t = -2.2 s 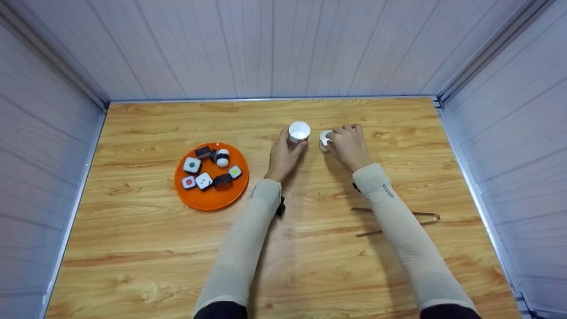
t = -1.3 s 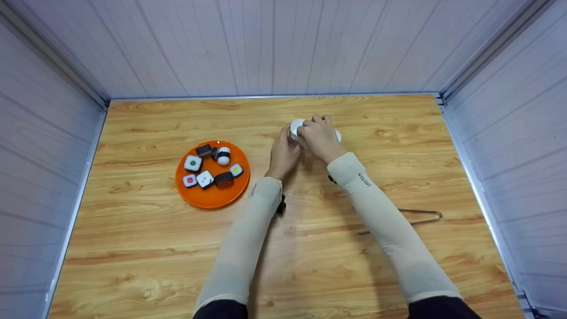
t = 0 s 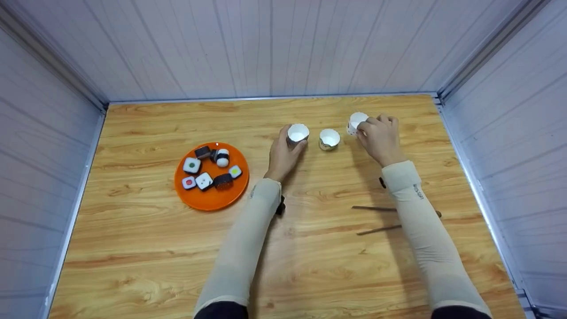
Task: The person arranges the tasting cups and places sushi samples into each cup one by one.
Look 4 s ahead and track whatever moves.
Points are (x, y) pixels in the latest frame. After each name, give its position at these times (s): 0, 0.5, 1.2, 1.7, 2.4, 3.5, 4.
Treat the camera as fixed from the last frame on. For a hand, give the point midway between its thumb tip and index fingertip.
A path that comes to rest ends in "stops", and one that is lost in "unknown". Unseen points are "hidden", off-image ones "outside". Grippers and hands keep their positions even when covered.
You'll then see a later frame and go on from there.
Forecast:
white paper cup with red print: (357, 124) (359, 136) (359, 140) (359, 139) (359, 139) (359, 139) hidden
white paper cup with dark print: (298, 134) (298, 134) (298, 134) (298, 134) (298, 134) (297, 130) (322, 117)
right hand: (355, 128) (357, 140) (356, 145) (346, 129) (302, 134) (302, 132) (327, 121)

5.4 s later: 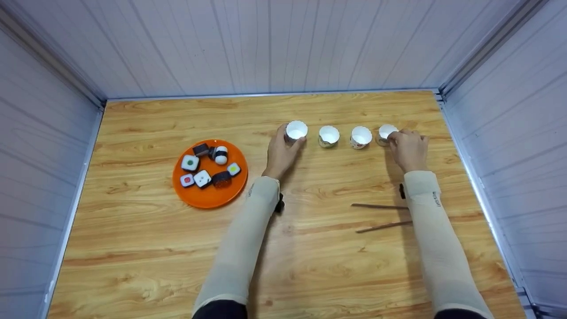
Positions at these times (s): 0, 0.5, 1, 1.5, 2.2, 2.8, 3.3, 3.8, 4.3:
white paper cup with dark print: (297, 131) (297, 131) (297, 131) (297, 131) (296, 130) (307, 133) (297, 176) stops
right hand: (386, 138) (383, 128) (347, 121) (301, 135) (299, 134) (308, 139) (302, 179) (302, 179) (309, 150)

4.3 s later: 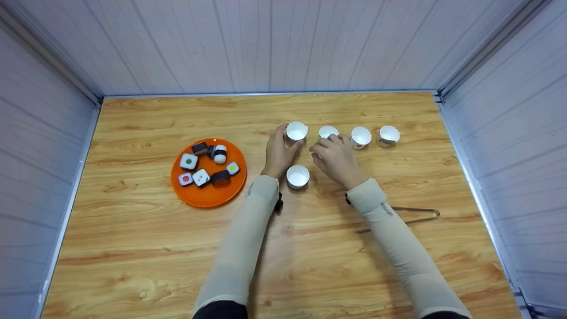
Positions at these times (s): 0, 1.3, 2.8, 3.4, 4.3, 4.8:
white paper cup with green print: (296, 132) (301, 126) (331, 175) stops
right hand: (309, 150) (305, 126) (329, 180) (320, 139) (297, 138) (303, 132)

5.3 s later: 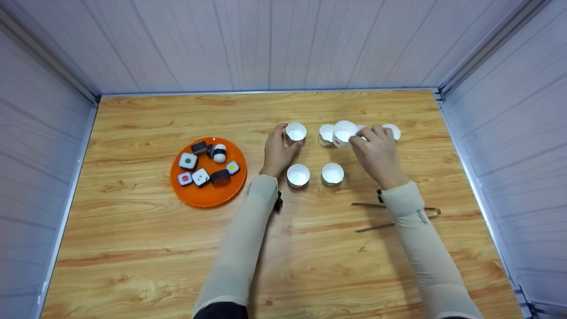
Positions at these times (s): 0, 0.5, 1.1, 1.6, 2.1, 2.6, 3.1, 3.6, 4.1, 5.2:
white paper cup with red print: (345, 134) (368, 168) (367, 175) stops
white paper cup with green print: (295, 133) (295, 133) (295, 133) (295, 133) (295, 133) (293, 133) (291, 131) (291, 132) (307, 123) (399, 167)
right hand: (348, 139) (371, 172) (367, 182) (351, 157) (300, 132) (287, 136) (287, 136) (286, 136) (308, 128) (398, 172)

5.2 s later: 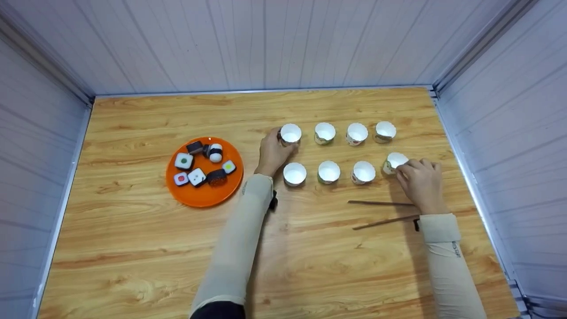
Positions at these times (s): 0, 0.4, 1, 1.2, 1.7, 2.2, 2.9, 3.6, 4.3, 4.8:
left hand: (288, 134) (287, 136) (281, 138) (279, 140) (272, 173) (231, 177) (173, 191) stops
right hand: (394, 169) (391, 173) (393, 170) (392, 170) (389, 171) (387, 173) (392, 178) (390, 208) (388, 211) (384, 208)

